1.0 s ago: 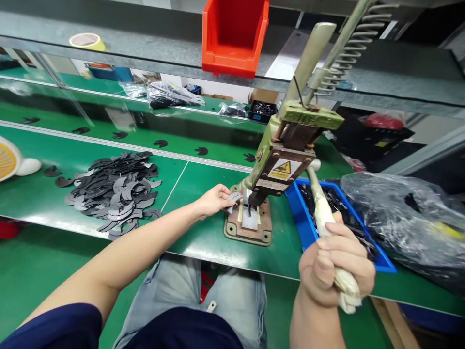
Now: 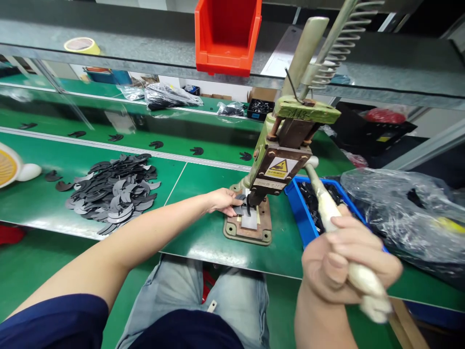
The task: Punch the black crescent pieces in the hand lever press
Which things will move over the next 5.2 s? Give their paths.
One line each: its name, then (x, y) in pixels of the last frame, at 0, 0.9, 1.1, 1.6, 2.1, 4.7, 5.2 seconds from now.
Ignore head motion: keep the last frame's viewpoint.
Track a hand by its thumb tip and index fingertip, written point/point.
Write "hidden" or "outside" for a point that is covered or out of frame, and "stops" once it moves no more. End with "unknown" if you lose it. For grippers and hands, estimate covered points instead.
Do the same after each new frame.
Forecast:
tape-wrapped press lever: (331, 215) (433, 163) (433, 163) (433, 163) (433, 163) hidden hidden
grey-black crescent piece: (239, 203) (233, 226) (230, 225) (241, 236) (241, 248) hidden hidden
black crescent piece with strip: (248, 207) (246, 231) (240, 229) (246, 228) (250, 248) hidden hidden
pile of black crescent pieces: (115, 190) (115, 190) (115, 190) (115, 190) (115, 190) (100, 178) (107, 180)
left hand: (248, 204)/(236, 203) (247, 229)/(232, 228) (245, 227)/(230, 226) (247, 233)/(234, 246) (247, 241)/(239, 242) (81, 172)/(77, 170) (109, 180)/(103, 177)
right hand: (333, 249)/(342, 247) (241, 232)/(240, 230) (242, 236)/(240, 231) (250, 247)/(245, 241) (262, 248)/(257, 244) (105, 230)/(109, 199) (132, 212)/(135, 189)

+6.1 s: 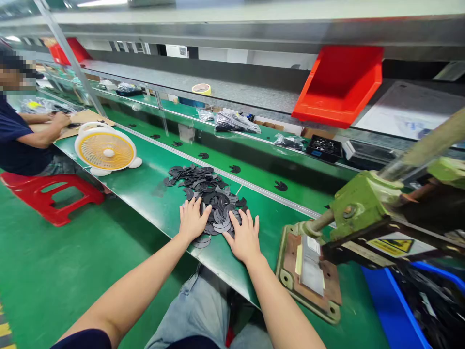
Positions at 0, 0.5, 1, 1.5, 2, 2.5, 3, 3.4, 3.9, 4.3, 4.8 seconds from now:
pile of black crescent pieces: (209, 197) (215, 200) (216, 198) (222, 200) (222, 202) (225, 208) (224, 206) (225, 208) (224, 210) stops
left hand: (209, 207)/(200, 198) (228, 246)/(228, 221) (241, 248)/(251, 226) (194, 166)/(188, 161) (197, 178)/(192, 175) (204, 189)/(200, 185) (204, 176)/(200, 171) (218, 172)/(213, 168) (227, 189)/(224, 185) (230, 194)/(229, 190) (179, 183)/(181, 183)
right hand: (224, 232)/(230, 212) (232, 236)/(237, 217) (245, 234)/(247, 219) (240, 234)/(245, 219) (239, 234)/(245, 219) (240, 234)/(246, 221) stops

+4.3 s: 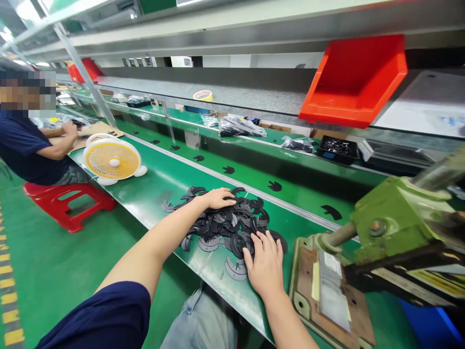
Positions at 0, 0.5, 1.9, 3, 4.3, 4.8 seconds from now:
pile of black crescent pieces: (227, 221) (223, 220) (225, 235) stops
grey crescent piece: (167, 207) hidden (240, 318) (294, 302) (256, 308) (256, 308)
left hand: (234, 202)/(233, 197) (181, 192)/(183, 192) (227, 316)/(237, 312) (274, 311)/(284, 309) outside outside
right hand: (246, 248)/(251, 235) (246, 248)/(250, 235) (376, 348)/(371, 328) outside outside outside

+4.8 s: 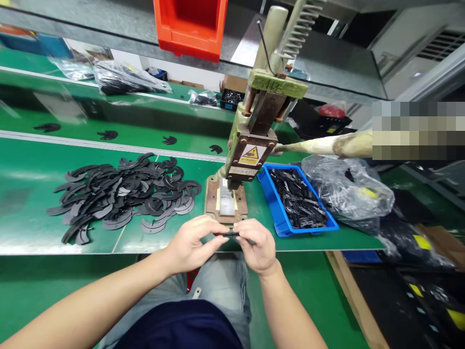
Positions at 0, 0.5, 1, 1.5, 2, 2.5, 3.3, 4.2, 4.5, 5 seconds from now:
tape-wrapped press lever: (356, 144) (356, 144) (327, 182) (288, 195) stops
small black strip: (230, 234) (223, 198) (227, 194) stops
black crescent piece: hidden hidden hidden hidden (186, 181) (205, 190) (222, 194) (226, 192) stops
grey-black crescent piece: hidden hidden hidden hidden hidden hidden hidden (191, 167) (196, 159) (217, 188)
left hand: (224, 239)/(230, 233) (216, 201)/(218, 200) (220, 195)/(226, 197) (194, 181)/(196, 176) (190, 185)/(189, 180) (211, 185)/(201, 188) (230, 192)/(226, 191) (187, 173)/(192, 165) (197, 164)/(194, 166) (222, 189)/(216, 191)
right hand: (240, 237)/(240, 233) (304, 189)/(312, 177) (360, 200)/(337, 199) (290, 234)/(287, 240) (292, 235)/(288, 241) (292, 236)/(289, 241) (292, 236)/(289, 241) (296, 233)/(291, 242) (294, 235)/(290, 241) (289, 234)/(290, 239)

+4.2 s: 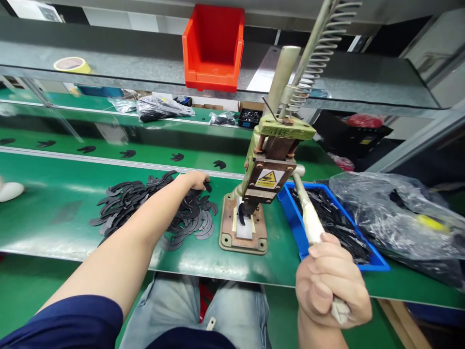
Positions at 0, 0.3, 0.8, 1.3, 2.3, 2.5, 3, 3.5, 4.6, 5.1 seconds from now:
tape-wrapped press lever: (314, 228) (313, 227) (309, 227) (309, 226) (310, 225) (317, 223) (400, 178) stops
small black strip: (246, 214) (246, 214) (246, 214) (246, 214) (246, 214) (246, 214) (238, 232) (243, 246) (255, 256) hidden
black crescent piece: (241, 213) (241, 213) (241, 213) (241, 213) (241, 213) (241, 213) (234, 232) (236, 243) (251, 257) hidden
grey-black crescent piece: (208, 185) (212, 178) (233, 209) (232, 206) (233, 209) (233, 211) (222, 230) (224, 238) (241, 256) hidden
left hand: (204, 191)/(209, 184) (214, 183)/(210, 185) (238, 210)/(231, 212) (239, 209)/(231, 211) (239, 214)/(233, 214) (240, 213)/(236, 214) (232, 226)/(220, 229) (238, 238)/(224, 241) (251, 250)/(241, 248) (222, 243)/(217, 249)
right hand: (323, 277)/(318, 286) (320, 279)/(317, 285) (314, 276)/(316, 282) (314, 277)/(315, 283) (315, 280)/(317, 284) (333, 281)/(341, 274) (250, 234)/(253, 221) (235, 243)/(234, 239) (260, 257)/(255, 252) (302, 165)/(306, 165)

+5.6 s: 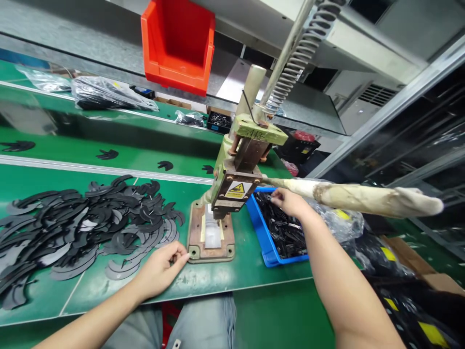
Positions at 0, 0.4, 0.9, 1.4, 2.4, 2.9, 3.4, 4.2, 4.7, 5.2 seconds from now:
tape-wrapped press lever: (341, 197) (341, 197) (341, 197) (341, 197) (341, 197) (347, 205) (272, 230) stops
small black strip: hidden hidden hidden (258, 256) (216, 286) (213, 228) (209, 226) stops
left hand: (188, 254)/(184, 261) (187, 258)/(183, 263) (189, 255)/(186, 259) (225, 259)/(228, 245) (206, 277)/(213, 271) (203, 223)/(207, 222) (193, 213)/(199, 211) (162, 206)/(171, 206) (167, 214)/(175, 210) (168, 251)/(165, 238)

